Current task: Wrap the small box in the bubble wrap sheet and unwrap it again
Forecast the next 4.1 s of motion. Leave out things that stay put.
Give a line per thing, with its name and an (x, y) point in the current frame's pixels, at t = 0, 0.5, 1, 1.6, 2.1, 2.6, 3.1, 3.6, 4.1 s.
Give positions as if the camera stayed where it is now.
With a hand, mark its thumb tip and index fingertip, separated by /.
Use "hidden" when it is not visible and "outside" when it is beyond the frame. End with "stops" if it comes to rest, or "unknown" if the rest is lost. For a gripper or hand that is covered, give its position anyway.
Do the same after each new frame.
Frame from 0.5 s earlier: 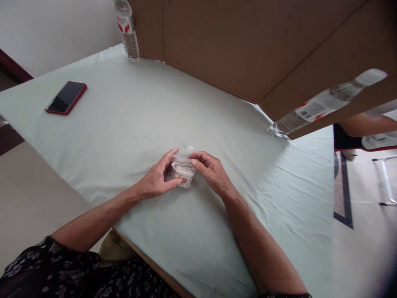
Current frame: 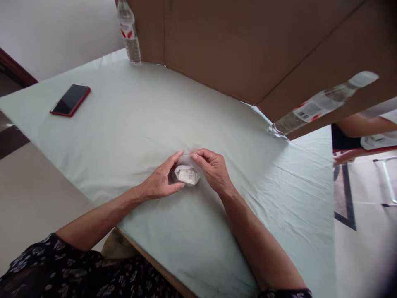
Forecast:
small cream box with red logo: (186, 175) (184, 183) (184, 169) (184, 169) (184, 169) (184, 169) (184, 169) (184, 169) (213, 171)
bubble wrap sheet: (187, 171) (188, 168) (187, 168) (192, 165) (190, 158) (190, 160) (183, 169) (183, 172) (182, 173)
left hand: (183, 184)/(183, 151) (183, 175)/(185, 157) (176, 168)/(180, 154) (179, 168)/(175, 164) (154, 154)/(156, 149) (175, 174)/(183, 156) (162, 156)/(163, 167) (164, 173)/(163, 164) (169, 186)/(171, 167)
right hand: (192, 154)/(191, 159) (203, 136)/(200, 139) (201, 158)/(200, 164) (203, 160)/(199, 164) (217, 155)/(218, 155) (196, 169)/(197, 157) (191, 203)/(182, 204) (195, 188)/(191, 184) (209, 179)/(213, 162)

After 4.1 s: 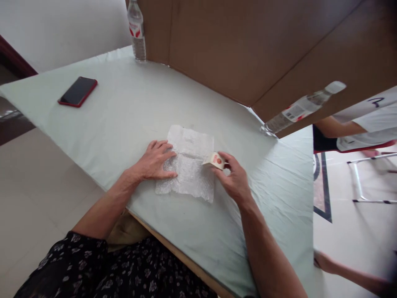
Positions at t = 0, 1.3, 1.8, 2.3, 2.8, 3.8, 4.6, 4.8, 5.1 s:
small cream box with red logo: (215, 161) (238, 172) (238, 172) (212, 162) (187, 158) stops
bubble wrap sheet: (187, 163) (188, 158) (188, 158) (188, 158) (188, 158) (188, 158) (189, 149) (190, 146) (190, 145)
left hand: (175, 174)/(177, 158) (177, 172)/(183, 157) (174, 177)/(180, 154) (174, 178)/(182, 152) (174, 178)/(182, 148) (175, 170)/(180, 147) (178, 170)/(181, 162) (181, 164)/(181, 161) (184, 155)/(182, 157)
right hand: (212, 168)/(215, 153) (185, 181)/(190, 161) (220, 171)/(225, 155) (212, 168)/(214, 155) (188, 165)/(187, 151) (188, 187)/(187, 173) (195, 165)/(194, 168) (196, 160)/(195, 164) (194, 156)/(194, 159)

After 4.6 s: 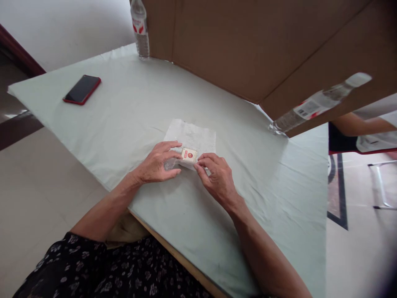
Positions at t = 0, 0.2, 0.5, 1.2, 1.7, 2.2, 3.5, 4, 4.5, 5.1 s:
small cream box with red logo: (189, 156) (189, 156) (190, 155) (188, 163) (188, 164) (188, 165) hidden hidden hidden (191, 165)
bubble wrap sheet: (190, 147) (191, 144) (191, 143) (191, 150) (191, 151) (191, 152) (190, 149) (194, 149) (198, 150) (199, 156)
left hand: (178, 169)/(182, 161) (181, 163)/(182, 159) (185, 153)/(182, 156) (185, 156)/(182, 161) (183, 158)/(182, 160) (184, 157)/(183, 154) (173, 159)/(169, 158) (178, 156)/(174, 155) (180, 164)/(187, 159) (187, 164)/(191, 163)
right hand: (196, 164)/(195, 167) (197, 159)/(196, 163) (195, 154)/(195, 158) (193, 157)/(192, 160) (193, 156)/(196, 162) (204, 156)/(199, 155) (183, 166)/(179, 165) (184, 166)/(179, 162) (193, 164)/(187, 169) (218, 174)/(221, 168)

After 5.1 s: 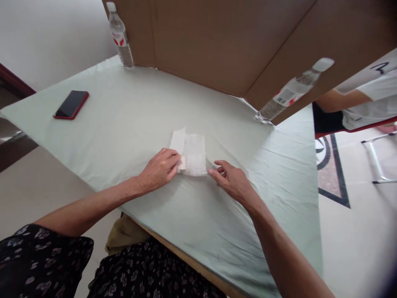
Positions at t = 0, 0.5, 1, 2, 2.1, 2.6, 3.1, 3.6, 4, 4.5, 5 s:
bubble wrap sheet: (189, 154) (188, 154) (189, 154) (181, 147) (181, 147) (182, 149) (182, 149) (181, 150) (183, 147) (180, 152) (178, 157)
left hand: (177, 162)/(181, 162) (178, 163)/(179, 162) (178, 162)/(180, 163) (178, 161)/(178, 149) (178, 161)/(179, 150) (178, 162)/(186, 157) (178, 162)/(186, 159) (178, 162)/(185, 157) (178, 162)/(185, 158) (177, 162)/(178, 157) (176, 160)/(174, 146)
right hand: (209, 168)/(211, 163) (195, 160)/(210, 147) (196, 161)/(208, 144) (184, 165)/(180, 145) (185, 165)/(179, 145) (188, 154)/(182, 149) (186, 145)/(190, 144) (180, 143)/(183, 145) (180, 137)/(182, 139) (177, 140)/(178, 141) (177, 156)/(174, 155)

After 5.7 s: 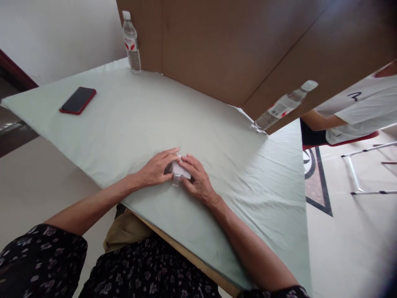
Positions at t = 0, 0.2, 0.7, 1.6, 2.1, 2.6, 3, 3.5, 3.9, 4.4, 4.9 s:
bubble wrap sheet: (180, 170) (182, 165) (182, 162) (182, 160) (182, 161) (181, 159) (180, 162) stops
left hand: (172, 172)/(180, 161) (177, 165)/(180, 159) (182, 155)/(175, 161) (183, 166)/(181, 143) (183, 166)/(182, 144) (183, 162)/(181, 143) (182, 162)/(180, 143) (182, 162)/(182, 143) (183, 160)/(185, 157) (182, 155)/(184, 157) (182, 153)/(184, 155)
right hand: (181, 176)/(176, 162) (185, 166)/(178, 158) (183, 164)/(184, 147) (185, 164)/(188, 148) (181, 165)/(182, 150) (186, 162)/(191, 145) (185, 163)/(189, 149) (184, 144)/(186, 138) (186, 154)/(184, 146) (185, 160)/(180, 156) (183, 169)/(191, 145)

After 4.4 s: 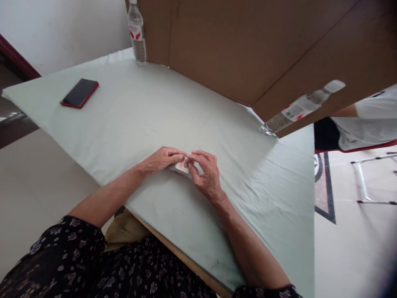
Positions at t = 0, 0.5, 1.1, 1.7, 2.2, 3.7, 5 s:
bubble wrap sheet: (182, 167) (182, 164) (185, 163) (186, 163) (186, 162) (185, 160) (192, 163)
left hand: (186, 157)/(188, 158) (187, 155)/(188, 156) (183, 155)/(185, 148) (182, 160)/(188, 160) (178, 169)/(187, 144) (187, 165)/(187, 142) (188, 176)/(191, 143)
right hand: (189, 163)/(184, 158) (187, 172)/(196, 146) (183, 173)/(193, 150) (182, 173)/(193, 150) (185, 171)/(192, 150) (191, 155)/(186, 157) (204, 144)/(201, 141)

